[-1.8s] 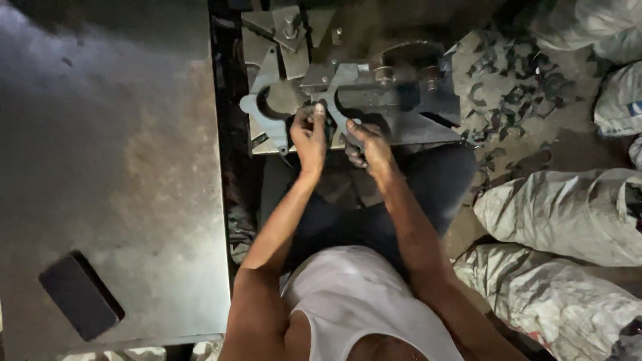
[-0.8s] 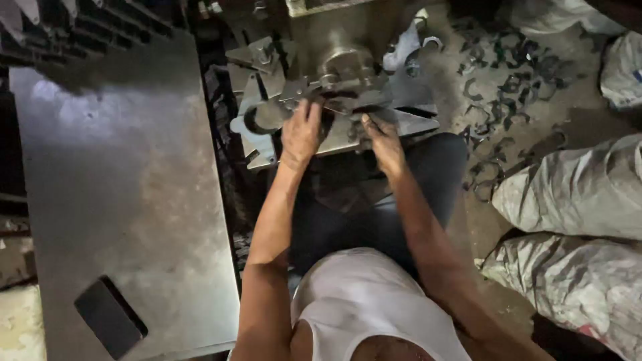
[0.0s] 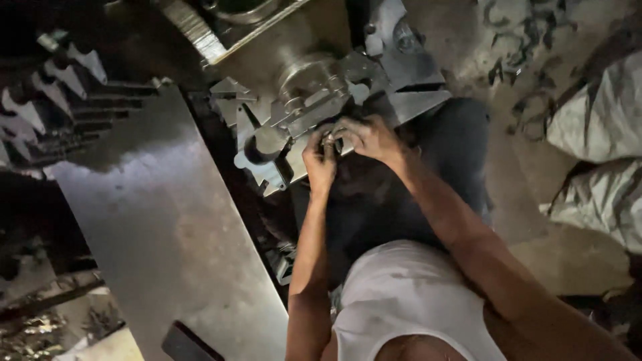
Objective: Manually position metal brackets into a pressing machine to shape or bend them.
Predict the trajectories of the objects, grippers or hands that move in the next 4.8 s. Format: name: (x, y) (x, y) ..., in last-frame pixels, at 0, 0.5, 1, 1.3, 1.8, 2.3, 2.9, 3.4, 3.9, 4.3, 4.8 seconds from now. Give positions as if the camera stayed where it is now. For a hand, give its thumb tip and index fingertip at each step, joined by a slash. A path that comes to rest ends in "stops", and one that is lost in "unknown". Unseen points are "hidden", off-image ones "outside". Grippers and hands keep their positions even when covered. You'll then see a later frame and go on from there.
grey metal bracket with curved cutout: (353, 92) (354, 89) (361, 84) (337, 92) (331, 108) (331, 114) hidden hidden hidden hidden hidden
grey metal bracket with curved cutout: (242, 158) (242, 158) (242, 158) (242, 158) (242, 158) (242, 158) (259, 154) (312, 152) (310, 139) (308, 137) (322, 132)
left hand: (333, 137)/(332, 128) (344, 141)/(339, 138) (348, 113)/(352, 88) (330, 124)/(315, 110) (324, 136)/(314, 133) (325, 135)/(315, 135) (260, 159)/(257, 164) (315, 150)/(307, 149) (323, 141)/(329, 146) (331, 155)/(320, 149) (319, 129)/(317, 125)
right hand: (345, 133)/(338, 128) (341, 127)/(337, 123) (368, 117)/(371, 104) (362, 119)/(366, 100) (375, 110)/(367, 100) (374, 110)/(368, 100) (411, 80)/(415, 71) (378, 145)/(372, 163) (351, 139)/(355, 152) (376, 116)/(378, 133) (380, 114)/(367, 113)

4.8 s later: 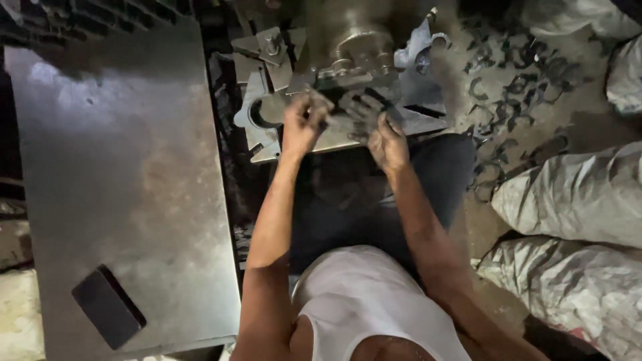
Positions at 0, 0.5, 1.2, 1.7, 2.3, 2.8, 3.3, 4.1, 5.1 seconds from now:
grey metal bracket with curved cutout: (333, 108) (379, 88) (395, 90) (385, 70) (343, 88) (336, 88) hidden hidden hidden
grey metal bracket with curved cutout: (243, 117) (243, 117) (243, 117) (243, 117) (243, 117) (243, 117) (247, 111) (314, 133) (305, 119)
left hand: (322, 109)/(322, 104) (335, 123)/(336, 116) (344, 136)/(342, 129) (353, 98)/(358, 79) (324, 117)/(317, 112) (327, 122)/(320, 119) (245, 116)/(233, 110) (314, 133)/(311, 139) (315, 144)/(310, 141)
right hand: (381, 115)/(369, 111) (353, 125)/(347, 114) (353, 115)/(364, 93) (372, 112)/(382, 99) (380, 105)/(379, 93) (380, 110)/(378, 98) (373, 109)/(378, 100) (345, 147)/(340, 149) (336, 127)/(335, 138)

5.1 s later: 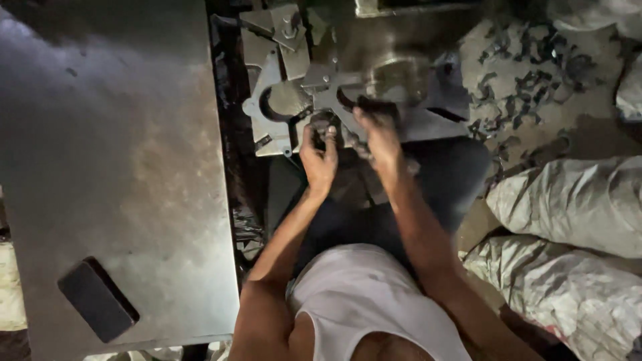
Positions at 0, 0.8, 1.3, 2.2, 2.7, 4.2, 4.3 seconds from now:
grey metal bracket with curved cutout: (331, 102) (356, 105) (415, 78) (436, 71) (392, 74) hidden hidden
left hand: (332, 128)/(326, 123) (332, 98)/(330, 98) (355, 108)/(359, 99) (378, 88)/(395, 66) (347, 109)/(338, 93) (353, 101)/(344, 83) (352, 100)/(345, 81)
right hand: (356, 111)/(353, 123) (385, 126)/(376, 119) (372, 119)/(367, 103) (400, 99)/(407, 88) (401, 105)/(401, 92) unknown

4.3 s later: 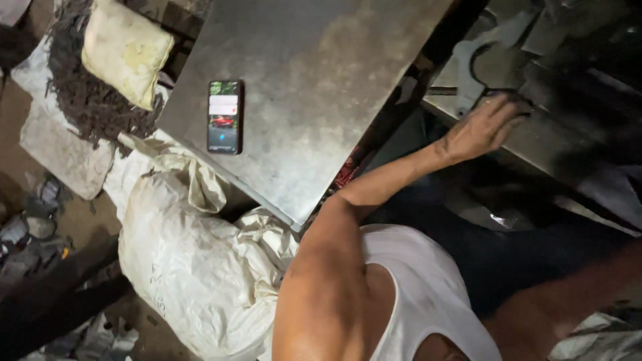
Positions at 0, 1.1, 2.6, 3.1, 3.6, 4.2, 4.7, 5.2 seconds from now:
grey metal bracket with curved cutout: (465, 54) (464, 65) (548, 115) (579, 124) (640, 147) outside outside (629, 123)
left hand: (514, 127)/(523, 107) (444, 51)/(435, 61) (505, 139)/(509, 127) (519, 112)/(540, 98) (529, 136)/(537, 133) (532, 152)/(534, 147) (573, 140)/(609, 134) (537, 135)/(535, 103)

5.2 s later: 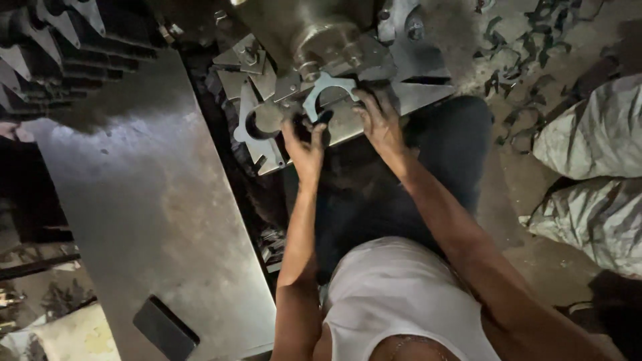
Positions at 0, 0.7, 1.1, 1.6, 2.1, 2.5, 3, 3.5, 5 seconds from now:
grey metal bracket with curved cutout: (326, 82) (323, 97) hidden hidden hidden hidden hidden hidden hidden
grey metal bracket with curved cutout: (242, 133) (242, 133) (242, 133) (243, 135) (302, 132) (290, 128) (291, 121) (312, 132) (363, 95)
left hand: (322, 120)/(294, 110) (318, 121)/(312, 118) (301, 125)/(282, 117) (241, 134)/(238, 138) (309, 125)/(315, 133) (311, 140)/(311, 139) (327, 141)/(312, 128) (323, 122)/(326, 125) (363, 100)/(367, 82)
right hand: (357, 105)/(356, 89) (372, 96)/(364, 85) (362, 102)/(369, 87) (426, 81)/(431, 70) (340, 140)/(340, 150) (334, 132)/(337, 144) (358, 115)/(338, 133) (369, 133)/(359, 139) (374, 109)/(380, 101)

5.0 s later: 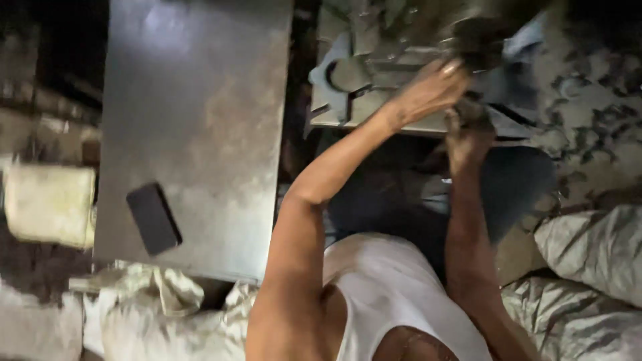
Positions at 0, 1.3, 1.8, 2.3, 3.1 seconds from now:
grey metal bracket with curved cutout: (467, 85) (417, 70) (415, 68) (448, 97) hidden
left hand: (449, 94)/(466, 79) (396, 98)/(398, 91) (395, 92)/(398, 84) (321, 70)/(307, 79) (169, 138)/(153, 138)
right hand: (455, 107)/(462, 103) (455, 101)/(457, 89) (447, 95)/(460, 85) (484, 107)/(490, 100) (436, 123)/(439, 123)

